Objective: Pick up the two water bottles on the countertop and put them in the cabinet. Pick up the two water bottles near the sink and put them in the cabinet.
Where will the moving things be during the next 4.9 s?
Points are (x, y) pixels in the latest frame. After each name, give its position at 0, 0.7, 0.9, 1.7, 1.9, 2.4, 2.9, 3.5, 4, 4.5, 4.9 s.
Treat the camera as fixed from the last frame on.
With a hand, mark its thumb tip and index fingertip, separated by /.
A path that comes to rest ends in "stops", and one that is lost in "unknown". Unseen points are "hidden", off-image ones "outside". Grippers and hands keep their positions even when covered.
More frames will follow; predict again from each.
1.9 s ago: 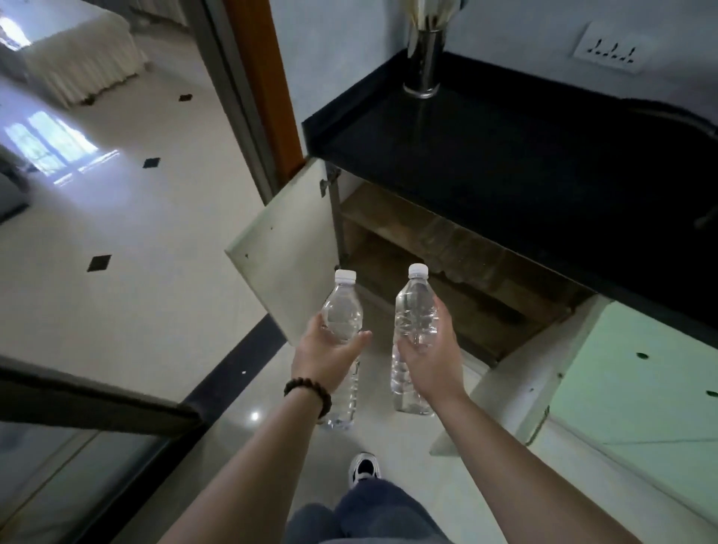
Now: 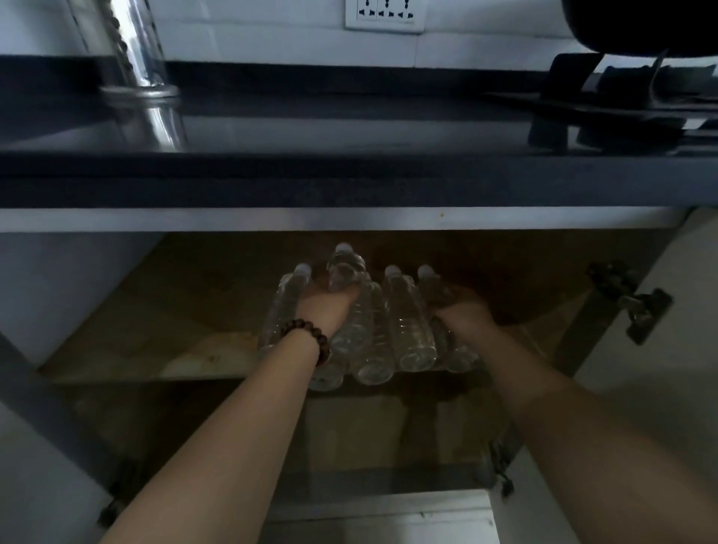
clear water bottle with white cap: (349, 297) (339, 294) (343, 231) hidden hidden hidden hidden hidden hidden hidden hidden
clear water bottle with white cap: (447, 320) (466, 291) (485, 231) hidden hidden hidden hidden hidden hidden hidden hidden
left hand: (359, 282)/(336, 274) (367, 314)/(318, 287) (376, 295)/(315, 260) unknown
right hand: (419, 288)/(422, 286) (436, 302)/(451, 273) (489, 286)/(508, 256) unknown

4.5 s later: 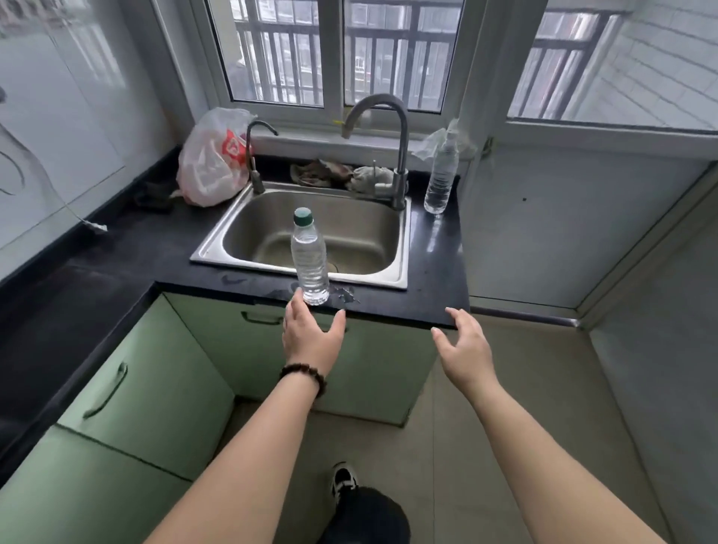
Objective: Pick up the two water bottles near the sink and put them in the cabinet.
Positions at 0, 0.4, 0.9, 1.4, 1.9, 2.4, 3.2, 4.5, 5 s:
clear water bottle with green cap: (310, 258) (310, 246) (352, 212) (365, 206) (348, 221) (287, 333) hidden hidden hidden
water bottle with green-marked white cap: (442, 175) (442, 175) (442, 175) (441, 173) (425, 187) (342, 248) outside hidden hidden
left hand: (340, 311)/(298, 289) (334, 236)/(298, 223) (373, 193)/(348, 184) (388, 188)/(367, 181) (370, 197)/(348, 195) (305, 293)/(271, 301) unknown
right hand: (434, 329)/(447, 309) (404, 251)/(415, 238) (437, 207)/(450, 198) (429, 163)/(452, 147) (418, 176)/(427, 166) (331, 248)/(335, 226) unknown

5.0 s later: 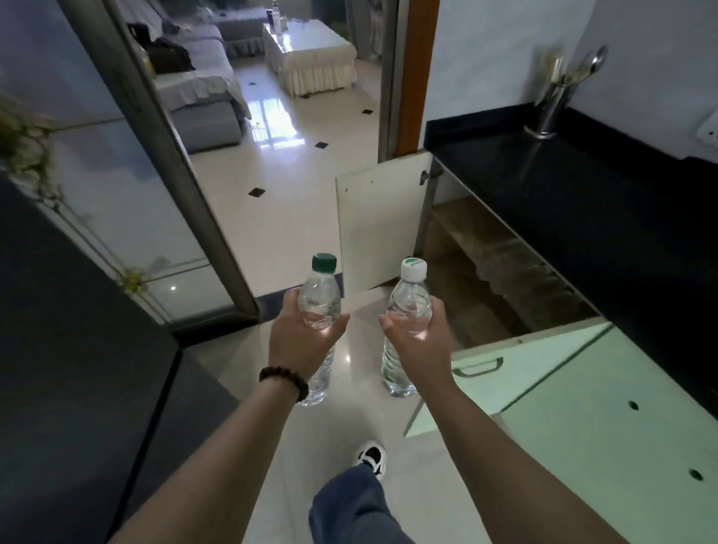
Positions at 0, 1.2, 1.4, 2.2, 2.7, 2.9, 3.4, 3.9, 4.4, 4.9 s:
clear water bottle with white cap: hidden (495, 244) (495, 244) (495, 244) (495, 244) (495, 244) (495, 244) (497, 247) (502, 249) (520, 263)
clear water bottle with green cap: (319, 329) (431, 221) (437, 233) (460, 273) (490, 250) (505, 247) (506, 247) (499, 246) (502, 249) (521, 265)
water bottle with green-marked white cap: (406, 328) (460, 231) (468, 249) (520, 293) (541, 279) (538, 279) (537, 278) (522, 271) (525, 273) (543, 289)
row of clear water bottles: (518, 275) (518, 275) (518, 275) (518, 275) (518, 275) (518, 275) (518, 275) (496, 279) (498, 280) (516, 295)
left hand: (347, 315)/(317, 296) (448, 217)/(446, 207) (454, 230)/(453, 222) (475, 257)/(478, 263) (503, 232)/(494, 238) (515, 234)/(510, 229) (506, 245)/(515, 234) (476, 265)/(501, 238) (481, 271)/(503, 241) (498, 285)/(522, 253)
right hand: (382, 314)/(411, 297) (457, 219)/(472, 228) (466, 236)/(480, 246) (530, 275)/(534, 282) (546, 259)/(544, 269) (544, 259)/(544, 266) (543, 258)/(550, 270) (497, 277)/(535, 273) (498, 281)/(537, 274) (516, 295)/(558, 289)

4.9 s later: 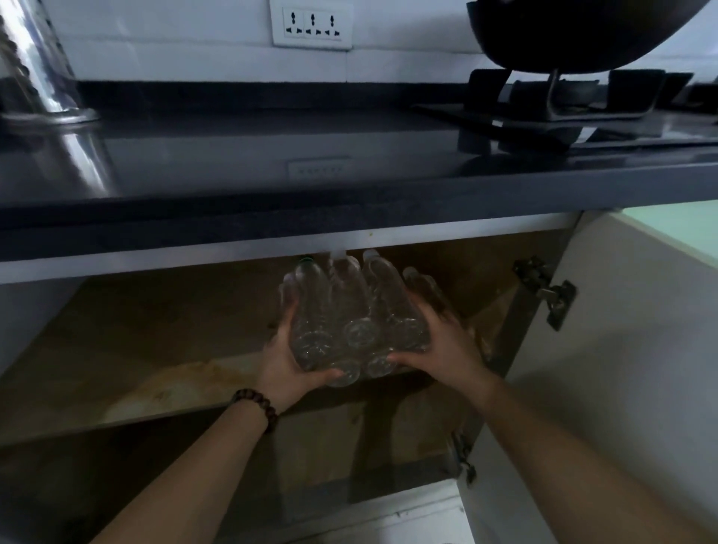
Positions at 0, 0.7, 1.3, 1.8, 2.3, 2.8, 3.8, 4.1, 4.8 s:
clear water bottle with white cap: (352, 301) (373, 294) (373, 294) (400, 290) (406, 284) stops
clear water bottle with green cap: (313, 312) (335, 300) (334, 297) (343, 298) (374, 302) stops
water bottle with green-marked white cap: (394, 303) (408, 290) (435, 276) (444, 285) stops
row of clear water bottles: (368, 354) (380, 344) (379, 344) (373, 335) (363, 332) (357, 335) (364, 332) stops
left hand: (347, 375)/(298, 294) (364, 330)/(320, 286) (365, 331)/(322, 288) (365, 323)/(339, 276) (379, 371)/(343, 279) (350, 359)/(340, 337) (368, 353)/(332, 304) (365, 354)/(342, 309) (379, 354)/(344, 303)
right hand: (384, 351)/(409, 281) (405, 330)/(411, 281) (401, 322)/(415, 267) (395, 328)/(391, 293) (397, 334)/(396, 280) (373, 354)/(379, 299) (393, 363)/(450, 324) (383, 374)/(427, 337) (419, 352)/(475, 324)

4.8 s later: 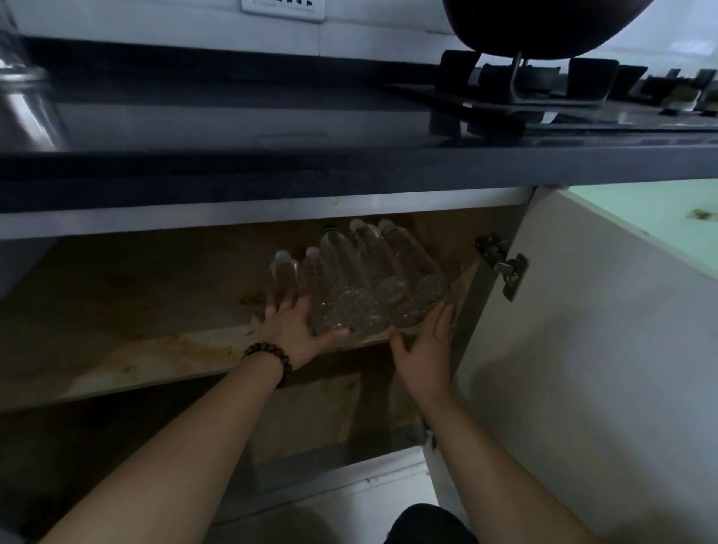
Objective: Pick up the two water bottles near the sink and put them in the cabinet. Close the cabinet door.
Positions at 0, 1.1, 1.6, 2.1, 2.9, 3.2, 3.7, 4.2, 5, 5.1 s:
row of clear water bottles: (338, 305) (335, 307) (330, 308) (332, 279) stops
pale green cabinet door: (589, 359) (589, 359) (589, 359) (589, 359) (589, 359) (589, 359) (589, 359) (589, 359) (599, 420) (559, 404)
left hand: (348, 326)/(314, 279) (334, 331)/(286, 289) (330, 325)/(283, 290) (258, 320)/(203, 272) unknown
right hand: (387, 325)/(439, 299) (358, 324)/(390, 274) (361, 325)/(391, 273) (372, 304)/(399, 253) unknown

